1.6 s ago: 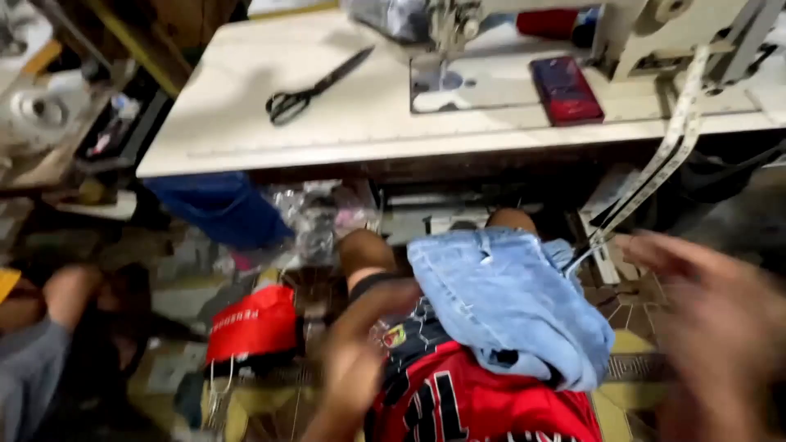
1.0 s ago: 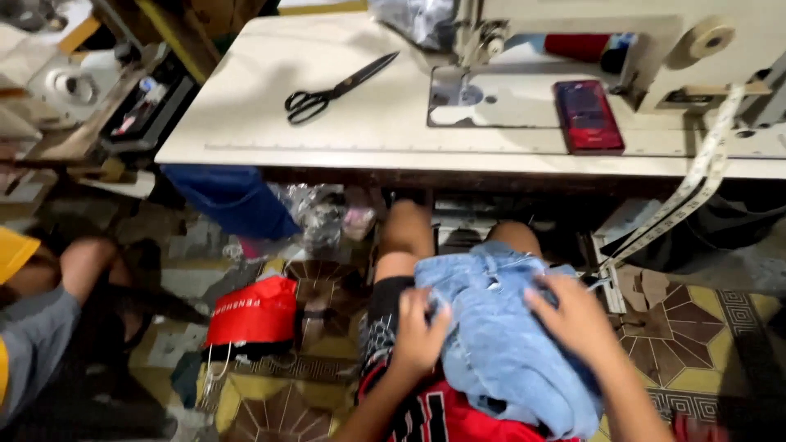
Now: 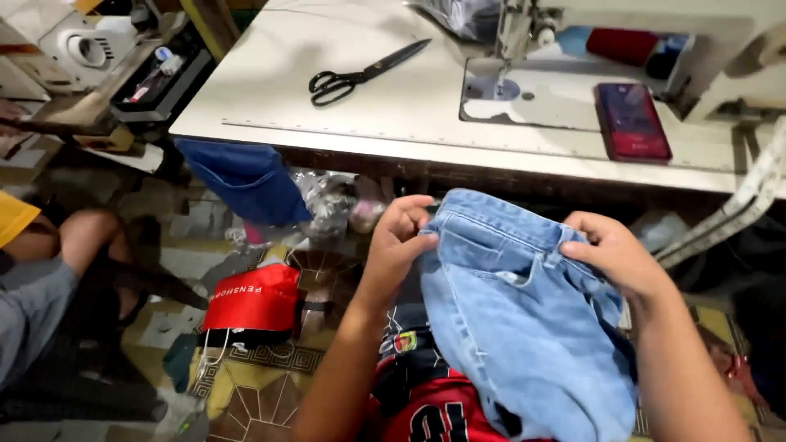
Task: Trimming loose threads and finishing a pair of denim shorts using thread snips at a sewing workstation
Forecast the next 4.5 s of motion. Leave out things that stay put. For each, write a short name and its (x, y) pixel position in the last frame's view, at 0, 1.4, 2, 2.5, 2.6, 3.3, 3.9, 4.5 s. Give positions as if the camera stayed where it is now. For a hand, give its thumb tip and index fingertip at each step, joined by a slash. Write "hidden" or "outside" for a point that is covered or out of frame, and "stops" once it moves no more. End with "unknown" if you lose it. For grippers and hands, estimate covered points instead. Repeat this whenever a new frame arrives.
light blue denim shorts: (528, 307) (540, 303) (549, 324) (545, 334) (547, 334) (552, 336) (548, 334) (545, 334)
left hand: (439, 234)/(433, 203) (478, 239)/(485, 203) (503, 229)/(522, 187) (507, 223)/(502, 218) (495, 223)/(491, 209) (506, 304)/(496, 307) (507, 299)/(496, 308) (498, 302)/(494, 306)
right hand: (554, 252)/(564, 251) (563, 245)/(547, 234) (555, 239)/(539, 242) (534, 305)/(528, 299) (532, 305)/(510, 290) (527, 299)/(522, 296) (525, 310)/(515, 291) (525, 318)/(520, 301)

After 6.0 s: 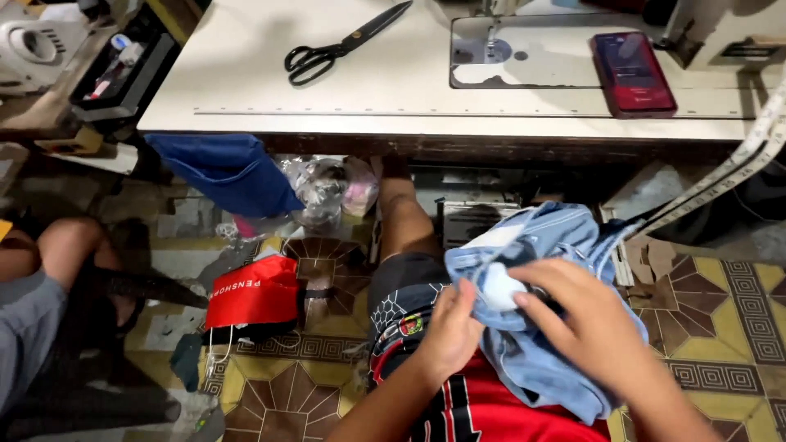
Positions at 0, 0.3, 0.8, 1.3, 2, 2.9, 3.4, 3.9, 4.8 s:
light blue denim shorts: (543, 301) (556, 295) (557, 298) (561, 302) (577, 300) (588, 305) (581, 303) (579, 295) (580, 284)
left hand: (464, 280)/(496, 271) (506, 307)/(493, 273) (486, 300)/(516, 285) (542, 324)/(516, 280) (504, 296)/(503, 283) (550, 279)/(539, 272) (534, 273)/(523, 255) (531, 271)/(515, 263) (522, 294)/(506, 276)
right hand: (512, 307)/(502, 282) (508, 317)/(511, 298) (506, 329)/(533, 281) (605, 275)/(568, 268) (643, 219)/(637, 217) (648, 210)/(625, 212) (621, 212)/(601, 210) (636, 184)/(622, 190) (647, 160)/(636, 158)

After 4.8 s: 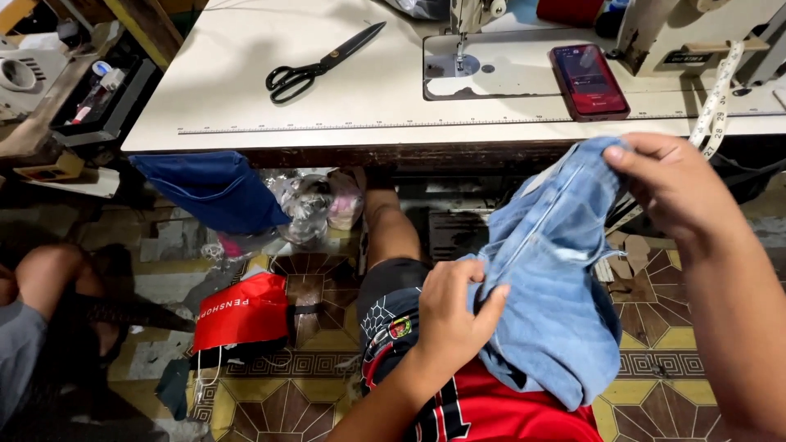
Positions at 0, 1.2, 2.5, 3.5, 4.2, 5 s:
light blue denim shorts: (553, 276) (554, 272) (555, 275) (539, 306) (534, 302) (512, 296)
left hand: (500, 289)/(484, 273) (489, 318)/(498, 302) (479, 318)/(487, 302) (463, 273)/(461, 263) (454, 247)/(453, 248) (397, 237)/(400, 238)
right hand: (602, 160)/(593, 159) (615, 135)/(607, 140) (613, 141)/(601, 144) (557, 230)/(545, 215) (549, 265)/(538, 248) (574, 222)/(566, 229)

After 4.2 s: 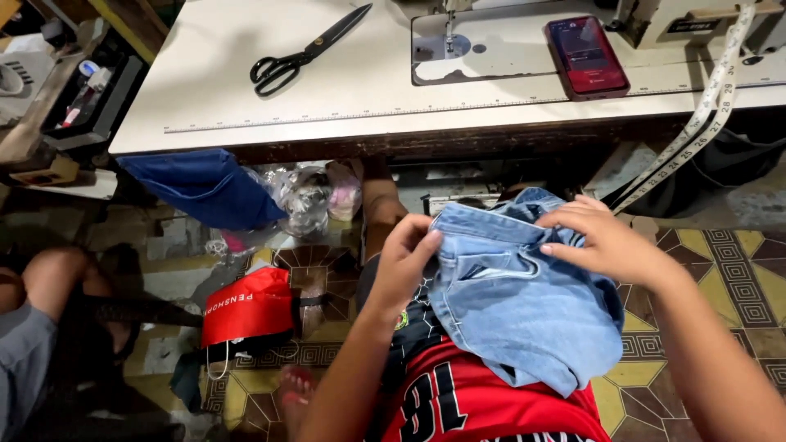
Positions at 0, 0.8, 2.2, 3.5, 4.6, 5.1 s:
light blue denim shorts: (528, 292) (508, 285) (523, 284) (517, 275) (525, 286) (523, 282)
left hand: (443, 238)/(443, 239) (389, 229)/(392, 230) (418, 209)/(411, 208) (450, 203)/(444, 176) (480, 268)/(471, 261) (471, 276)/(468, 277)
right hand: (544, 253)/(534, 236) (571, 207)/(564, 214) (547, 212)/(537, 218) (513, 212)/(508, 214) (488, 271)/(490, 265) (489, 280)/(481, 269)

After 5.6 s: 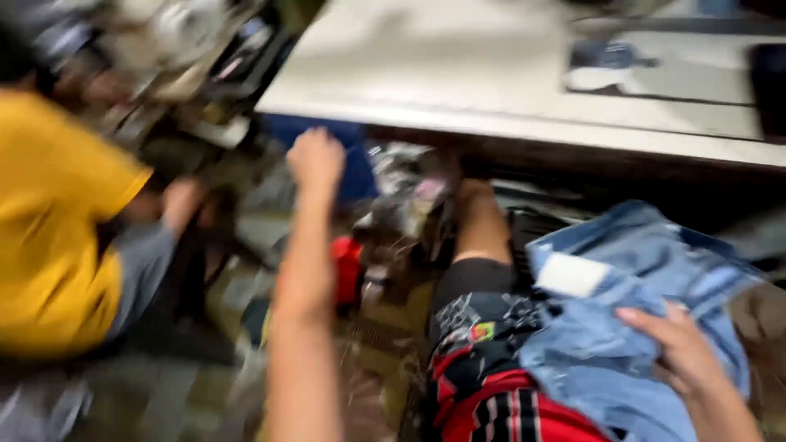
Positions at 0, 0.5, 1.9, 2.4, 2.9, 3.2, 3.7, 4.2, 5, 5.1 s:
light blue denim shorts: (632, 319) (619, 270) (618, 274) (617, 276) (616, 284) (628, 278) (634, 303) (637, 327) stops
small silver scissors: hidden hidden hidden hidden hidden hidden (261, 128) (537, 356) (522, 339) (520, 334)
left hand: (332, 154)/(320, 141) (351, 146)/(347, 156) (335, 180)/(331, 182) (335, 206)/(332, 207) (306, 173)/(304, 176) (288, 181)/(290, 184) (240, 197)/(245, 162) (503, 335)/(510, 341) (531, 349)/(530, 353) (525, 334)/(517, 356)
right hand: (622, 312)/(620, 303) (567, 289)/(552, 284) (573, 270)/(562, 268) (577, 269)/(567, 268) (577, 271)/(587, 282) (610, 262)/(584, 263) (639, 283)/(632, 278) (610, 314)/(611, 301) (625, 325)/(625, 304) (637, 331)/(637, 314)

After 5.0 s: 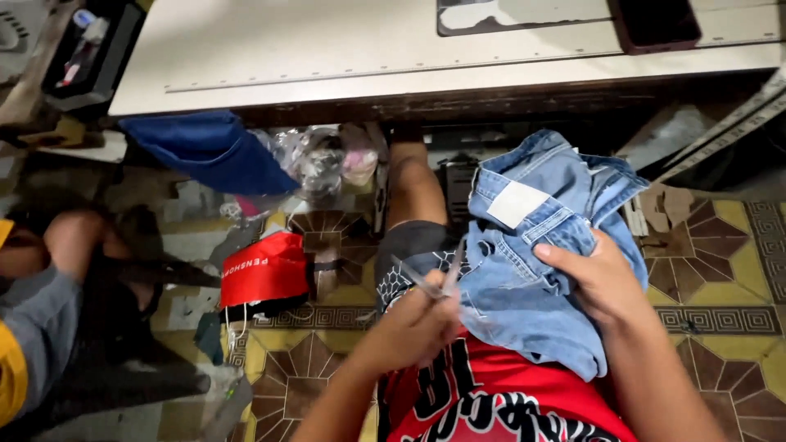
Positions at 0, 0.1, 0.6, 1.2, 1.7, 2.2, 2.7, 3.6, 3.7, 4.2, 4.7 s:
light blue denim shorts: (547, 252) (547, 253) (555, 250) (558, 250) (557, 251) (551, 252) (555, 255) (577, 272) (579, 272) (600, 265) (568, 261)
small silver scissors: (445, 292) (441, 288) (491, 288) (489, 284) (482, 285) (486, 275) (455, 264) (489, 242) (485, 231) (492, 234) (514, 295)
left hand: (453, 300)/(455, 304) (445, 288)/(441, 311) (506, 293)/(472, 322) (516, 284)/(496, 299) (504, 284)/(473, 289) (503, 279)/(476, 284) (496, 281)/(472, 282) (525, 257)/(521, 238) (519, 254)/(518, 245) (512, 252)/(511, 249) (521, 283)/(529, 311)
right hand: (539, 252)/(539, 231) (550, 255)/(549, 238) (563, 251)/(549, 228) (561, 259)/(546, 243) (546, 262)/(535, 254) (530, 267)/(520, 257) (530, 254)/(523, 239) (543, 251)/(541, 245) (550, 256)/(551, 249) (560, 261)/(559, 257) (592, 239)/(574, 213)

